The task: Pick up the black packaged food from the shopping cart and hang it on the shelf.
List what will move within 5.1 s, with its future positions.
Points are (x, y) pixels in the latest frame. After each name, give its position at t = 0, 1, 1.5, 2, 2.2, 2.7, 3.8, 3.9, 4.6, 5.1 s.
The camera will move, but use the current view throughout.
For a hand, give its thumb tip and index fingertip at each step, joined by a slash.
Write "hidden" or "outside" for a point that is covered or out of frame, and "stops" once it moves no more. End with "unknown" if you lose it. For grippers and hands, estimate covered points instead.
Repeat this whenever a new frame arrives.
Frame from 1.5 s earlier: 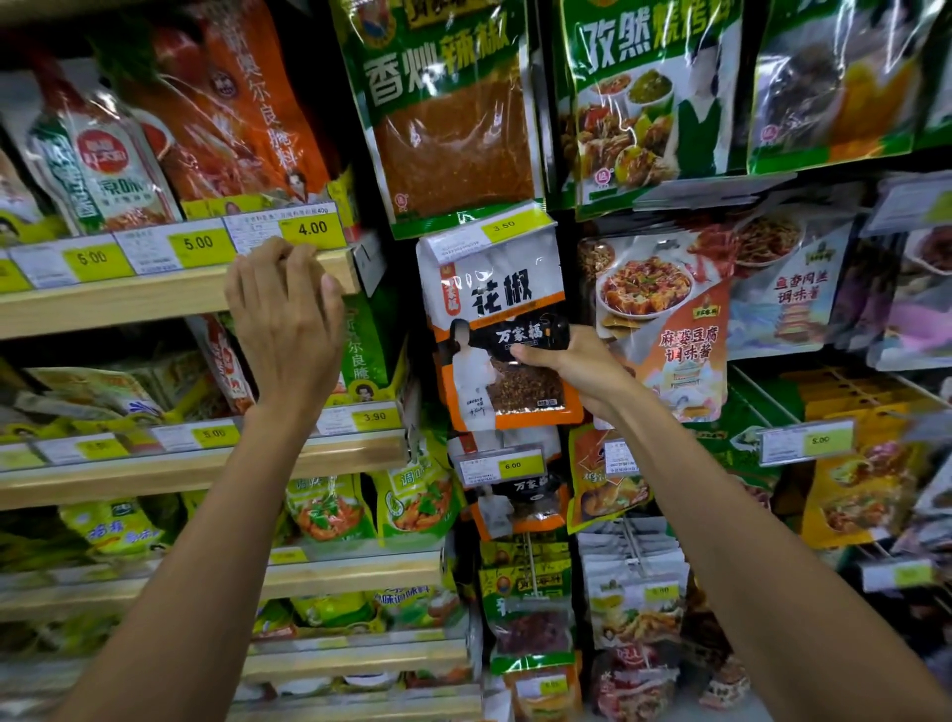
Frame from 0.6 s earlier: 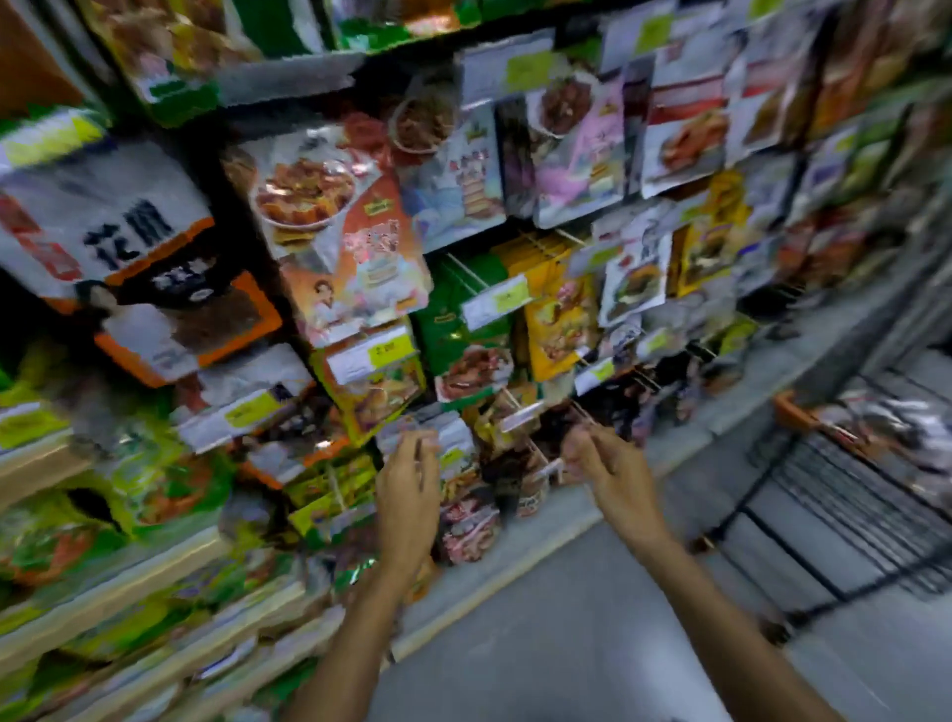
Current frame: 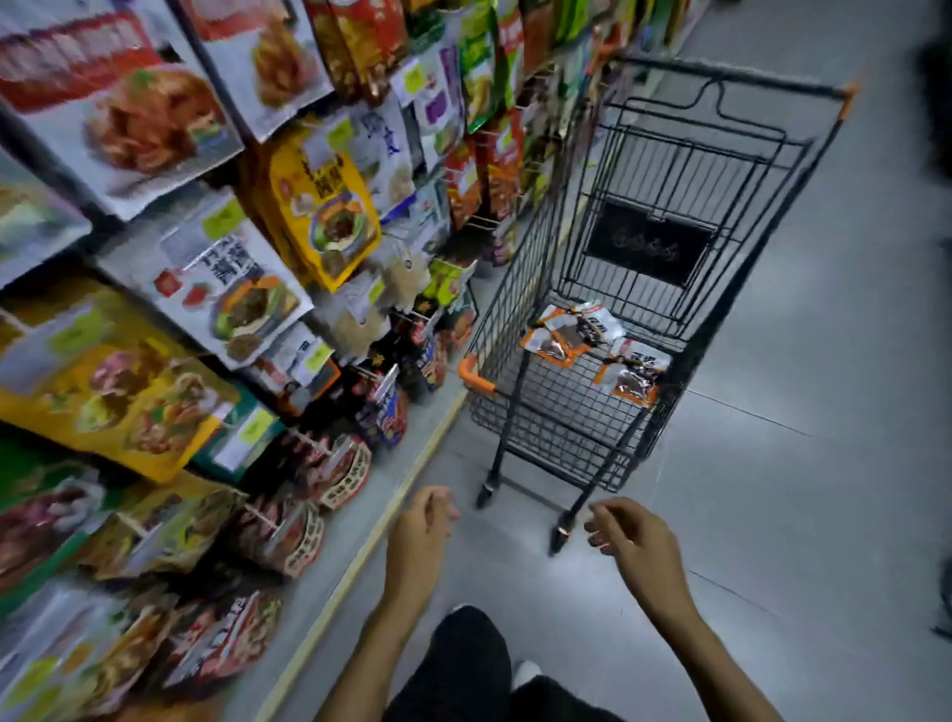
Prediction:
black, white and orange peppercorn packet: (580, 329) (580, 329) (582, 327) (582, 330) (585, 333) (594, 361) (581, 315) (569, 322) (552, 334) (559, 303)
black, white and orange peppercorn packet: (635, 372) (635, 372) (635, 372) (635, 372) (635, 372) (635, 372) (635, 372) (635, 372) (624, 370) (643, 338)
left hand: (439, 496)/(457, 504) (536, 236)/(528, 232) (530, 236)/(532, 238) (530, 235)/(532, 236) (529, 235)/(533, 236) (531, 235)/(533, 236) (590, 297)/(582, 305) (581, 305)/(566, 314) (566, 317)/(543, 325) (568, 291)/(559, 290)
right hand: (597, 511)/(587, 518) (593, 332)/(591, 331) (578, 329)/(580, 335) (571, 326)/(580, 334) (578, 332)/(582, 339) (606, 358)/(603, 360) (618, 309)/(614, 315) (637, 337)/(642, 340) (616, 366)/(640, 381) (632, 337)/(641, 343)

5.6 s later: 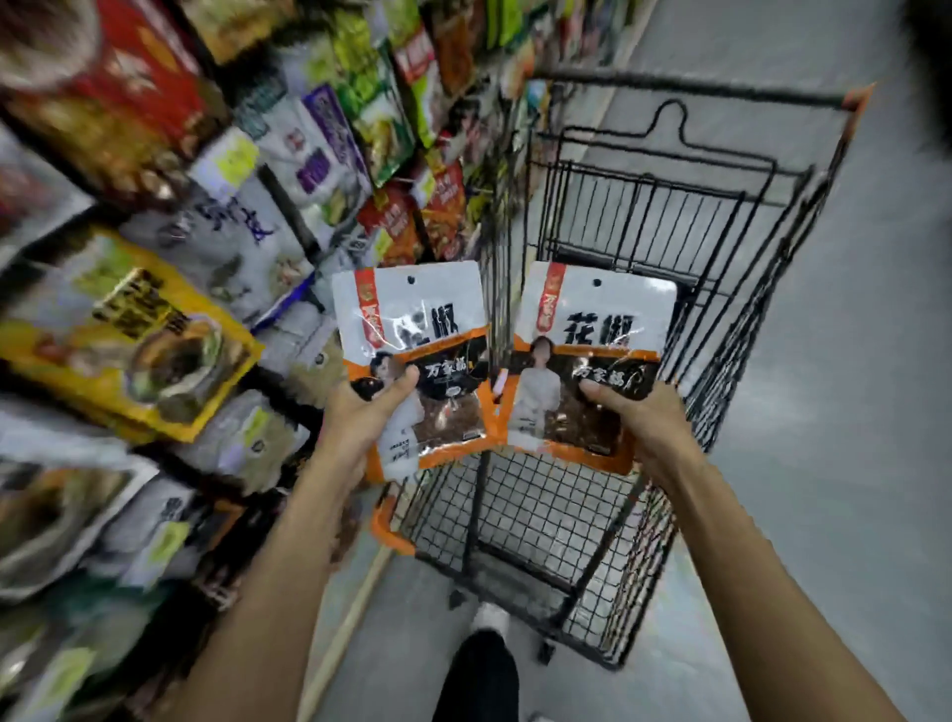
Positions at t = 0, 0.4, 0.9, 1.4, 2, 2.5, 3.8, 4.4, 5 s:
black, white and orange peppercorn packet: (418, 368) (49, 583) hidden hidden hidden hidden hidden hidden hidden
black, white and orange peppercorn packet: (586, 366) (257, 528) hidden hidden hidden hidden hidden hidden hidden
left hand: (419, 369)/(403, 357) outside unknown
right hand: (577, 385)/(593, 380) (293, 546)/(300, 496) unknown

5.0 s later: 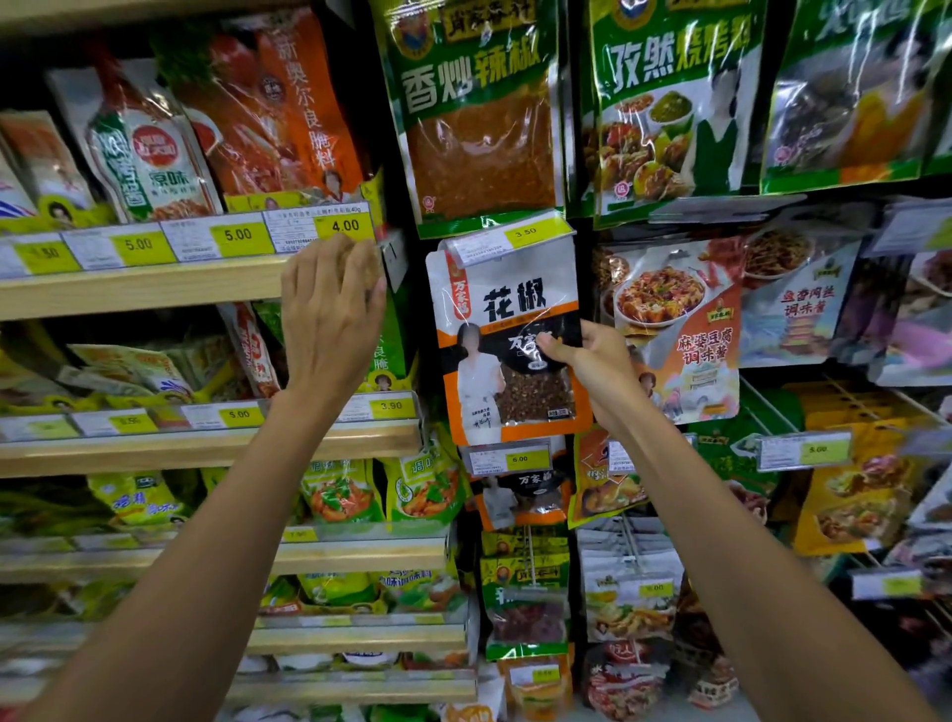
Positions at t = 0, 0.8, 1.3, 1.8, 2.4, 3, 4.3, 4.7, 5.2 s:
black, white and orange peppercorn packet: (510, 338) (518, 337) (522, 339) (511, 318) stops
left hand: (372, 267)/(355, 243) (373, 267)/(356, 240) (372, 265)/(355, 240) (374, 265)/(356, 240) (371, 278)/(361, 251) (889, 701)/(886, 709) outside outside outside
right hand: (536, 339)/(536, 337) (542, 337)/(542, 342) (548, 336)/(550, 343) (532, 316)/(537, 320) (570, 348)/(580, 334) outside outside outside outside

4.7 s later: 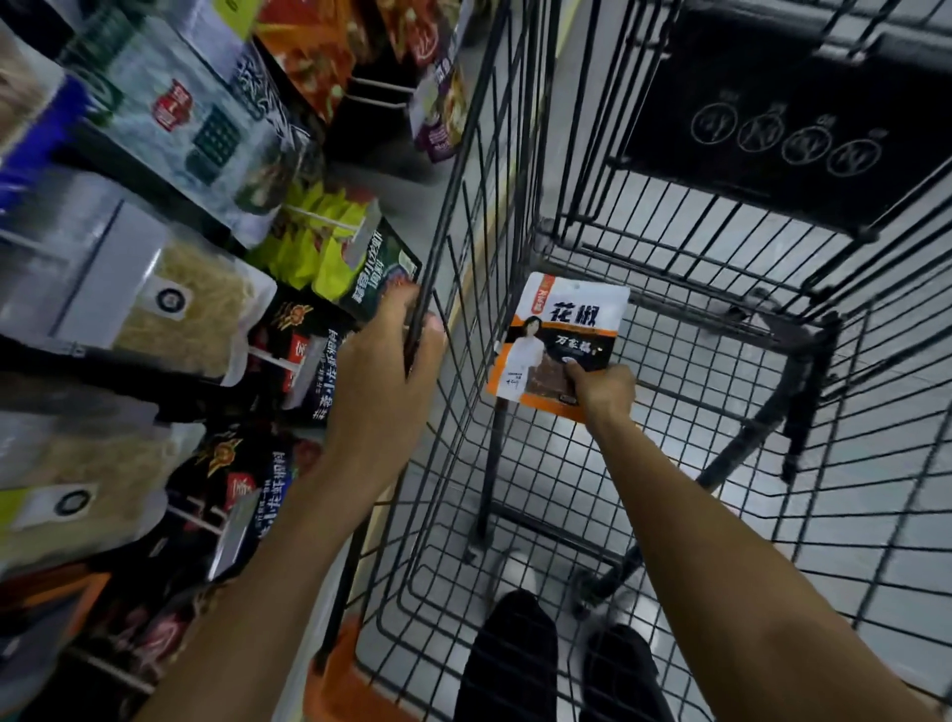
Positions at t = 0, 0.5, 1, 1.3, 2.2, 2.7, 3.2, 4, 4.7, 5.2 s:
black, white and orange peppercorn packet: (558, 345) (616, 354) outside hidden hidden hidden hidden hidden hidden hidden
left hand: (434, 310)/(442, 310) (380, 350)/(389, 326) outside unknown
right hand: (566, 358)/(584, 372) (616, 379)/(625, 368) outside unknown

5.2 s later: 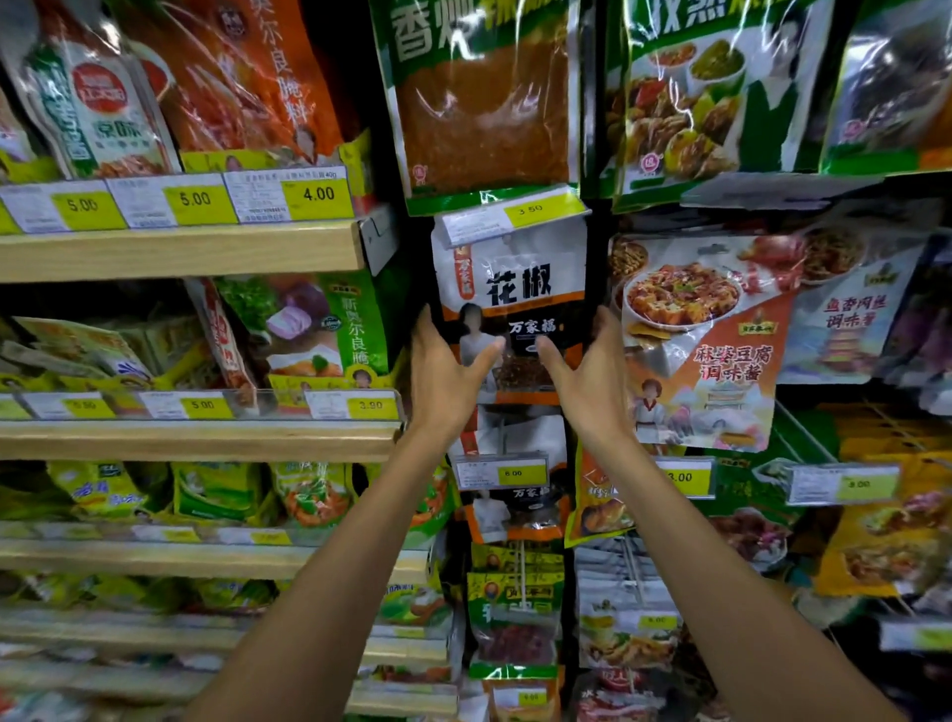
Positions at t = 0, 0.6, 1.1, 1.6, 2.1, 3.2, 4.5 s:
orange and white mapo tofu sauce packet: (702, 339) (702, 339) (702, 339) (702, 339) (702, 339) (679, 333) (672, 330)
left hand: (500, 335)/(429, 297) (497, 300)/(467, 283) (494, 313)/(444, 284) (497, 314)/(440, 287) (495, 325)/(433, 299) (669, 336)/(596, 290) (642, 340)/(600, 305)
right hand: (540, 330)/(594, 299) (523, 309)/(548, 288) (526, 320)/(564, 292) (532, 320)/(576, 289) (532, 327)/(581, 299) (687, 355)/(726, 308) (685, 350)/(739, 306)

